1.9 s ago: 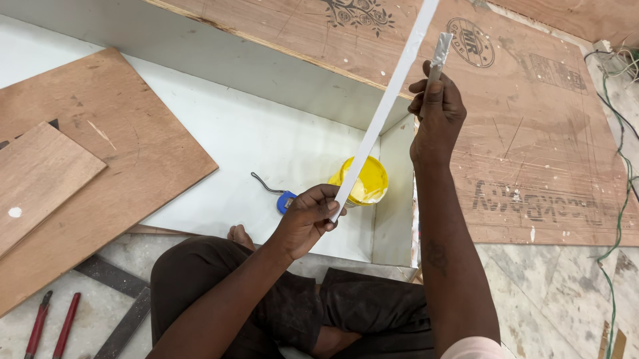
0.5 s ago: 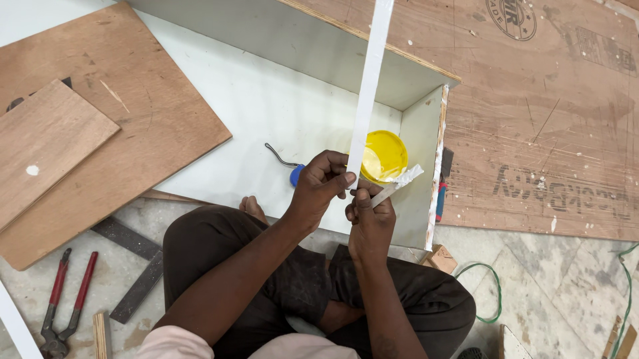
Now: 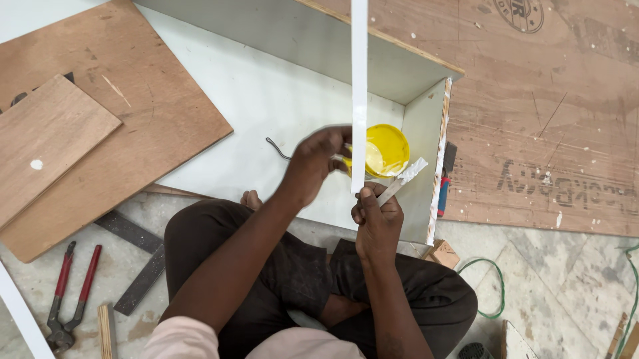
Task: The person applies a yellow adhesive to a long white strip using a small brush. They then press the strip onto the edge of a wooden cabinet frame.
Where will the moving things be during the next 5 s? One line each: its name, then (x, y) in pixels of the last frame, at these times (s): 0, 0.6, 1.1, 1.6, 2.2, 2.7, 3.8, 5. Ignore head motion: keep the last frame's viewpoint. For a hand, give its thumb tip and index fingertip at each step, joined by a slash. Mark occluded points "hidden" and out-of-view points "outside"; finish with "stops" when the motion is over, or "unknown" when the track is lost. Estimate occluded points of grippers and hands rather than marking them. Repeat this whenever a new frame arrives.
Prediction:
long white edge banding strip: (359, 65) (346, 81) (330, 83) (331, 76) (333, 72) (345, 74) (348, 79) (352, 83)
flat metal glue spreader: (399, 182) (392, 190) (423, 177) (395, 146) (411, 144) (423, 173) (388, 172) (365, 173)
left hand: (336, 137)/(354, 133) (335, 110)/(355, 109) (323, 104)/(340, 103) (326, 95)/(339, 96) (329, 91)/(341, 92) (336, 90)/(353, 92) (338, 94)/(358, 98) (342, 98)/(360, 104)
right hand: (367, 190)/(364, 189) (360, 202)/(358, 204) (403, 193)/(408, 178) (404, 142)/(399, 138) (423, 145)/(425, 144) (432, 189)/(433, 185) (398, 187)/(400, 174) (381, 182)/(377, 171)

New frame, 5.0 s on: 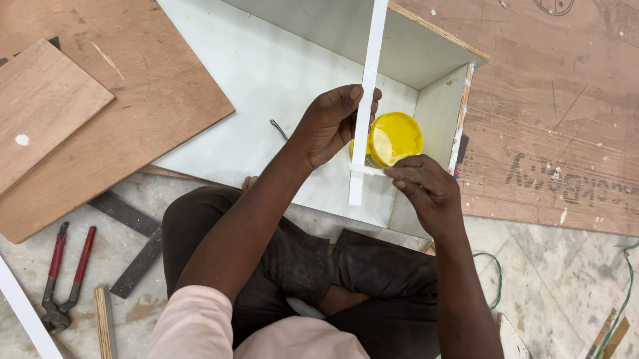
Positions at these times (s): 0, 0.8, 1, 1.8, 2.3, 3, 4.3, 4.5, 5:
long white edge banding strip: (370, 72) (364, 70) (362, 66) (359, 63) (359, 65) (359, 67) (370, 77) (367, 77) (363, 75)
flat metal glue spreader: (377, 172) (383, 161) (374, 172) (395, 196) (365, 192) (383, 203) (365, 183) (367, 207) (366, 193)
left hand: (358, 89)/(377, 95) (352, 85)/(372, 88) (351, 83)/(370, 87) (348, 81)/(366, 85) (348, 80)/(367, 83) (347, 81)/(366, 83) (356, 89)/(376, 96) (354, 86)/(374, 94) (352, 86)/(371, 89)
right hand: (393, 183)/(390, 171) (399, 177)/(397, 164) (389, 187)/(385, 173) (405, 208)/(405, 195) (381, 205)/(375, 192) (394, 218)/(386, 208) (382, 194)/(379, 182) (383, 212)/(379, 204) (371, 205)/(370, 194)

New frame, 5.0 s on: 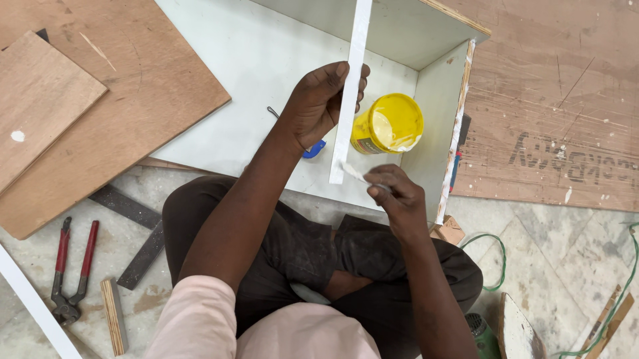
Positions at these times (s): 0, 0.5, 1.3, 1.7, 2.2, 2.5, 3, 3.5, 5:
long white edge banding strip: (356, 55) (357, 57) (361, 59) (363, 60) (363, 62) (341, 51) (350, 49) (356, 41) (462, 139)
flat metal glue spreader: (363, 178) (376, 163) (377, 158) (368, 203) (356, 175) (380, 188) (412, 128) (389, 121) (427, 130)
left hand: (344, 67)/(365, 70) (344, 67)/(365, 71) (348, 71)/(368, 78) (350, 72)/(368, 79) (348, 76)/(366, 84) (330, 57)/(349, 61) (342, 55)/(353, 62) (348, 57)/(358, 64) (446, 151)/(430, 147)
right hand: (369, 190)/(368, 180) (387, 178)/(387, 165) (389, 174)/(388, 163) (381, 211)/(378, 202) (370, 187)/(368, 178) (400, 201)/(397, 195) (423, 126)/(423, 121) (399, 114)/(398, 104) (408, 231)/(447, 216)

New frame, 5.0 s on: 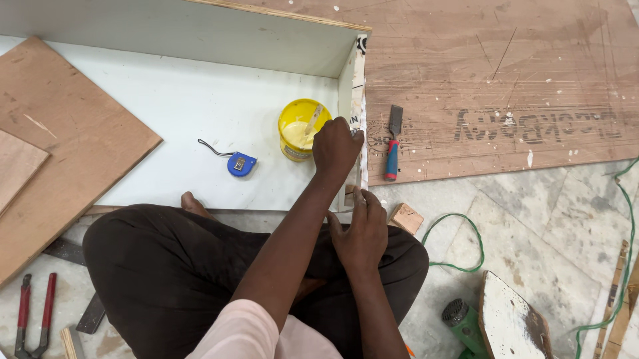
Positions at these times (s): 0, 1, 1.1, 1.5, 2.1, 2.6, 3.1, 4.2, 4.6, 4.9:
left hand: (361, 133)/(345, 134) (363, 131)/(346, 132) (363, 131)/(346, 131) (361, 132)/(344, 133) (362, 135)/(344, 133) (358, 139)/(342, 134) (358, 140)/(343, 136) (342, 183)/(344, 170) (340, 189)/(346, 176) (330, 191)/(336, 182)
right hand: (329, 214)/(357, 190) (333, 209)/(354, 184) (334, 208)/(354, 183) (340, 206)/(354, 185) (347, 201)/(358, 184) stops

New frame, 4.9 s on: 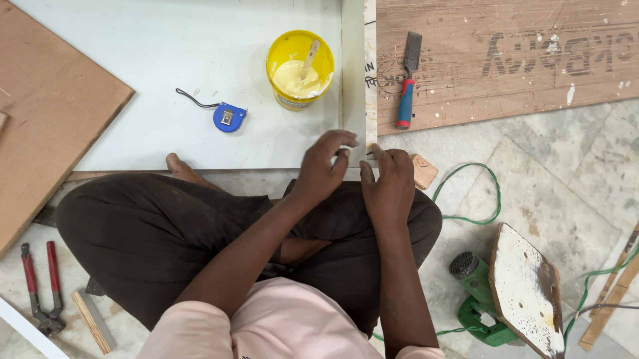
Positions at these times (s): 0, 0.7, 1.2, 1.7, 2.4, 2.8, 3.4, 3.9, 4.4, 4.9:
long white edge banding strip: (370, 60) (371, 56) (376, 53) (390, 23) (383, 21) (381, 22) (378, 22) (372, 23) (376, 25) (400, 41)
yellow adhesive tub: (300, 69) (300, 69) (285, 59) (302, 17) stops
left hand: (344, 152)/(352, 142) (274, 119)/(279, 88) (270, 111)/(273, 90) outside outside outside outside outside outside outside
right hand: (362, 165)/(376, 146) (363, 164)/(377, 146) (365, 161)/(379, 145) (389, 46)/(410, 18) (376, 50)/(397, 20) (375, 53)/(394, 23) (373, 52)/(393, 23) outside outside (439, 4)/outside

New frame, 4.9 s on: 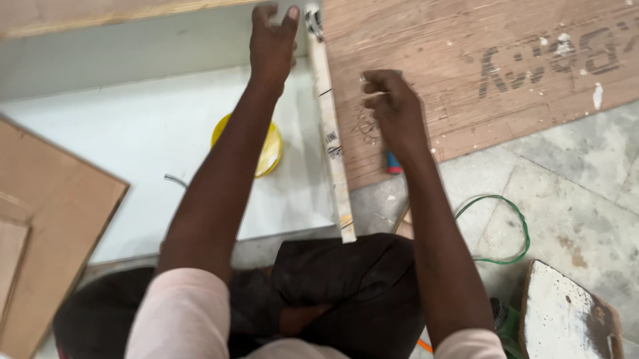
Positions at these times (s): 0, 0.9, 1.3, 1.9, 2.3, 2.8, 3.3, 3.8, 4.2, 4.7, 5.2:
yellow adhesive tub: (255, 147) (251, 164) (247, 165) (243, 167) (249, 161) (269, 130) (217, 123) (192, 144) (175, 175) stops
left hand: (298, 12)/(278, 3) (226, 222)/(219, 191) (232, 223)/(223, 193) (233, 223)/(226, 195) (243, 193)/(223, 176) (269, 156)/(255, 146) (200, 135)/(191, 142) (230, 151)/(204, 143) (301, 183)/(279, 152) (350, 196)/(326, 184) (333, 181)/(320, 160)
right hand: (377, 97)/(368, 75) (259, 231)/(256, 195) (260, 227)/(257, 197) (267, 225)/(262, 198) (276, 266)/(273, 240) outside outside (456, 307)/(463, 281) (386, 308)/(386, 276) (397, 324)/(403, 297) outside

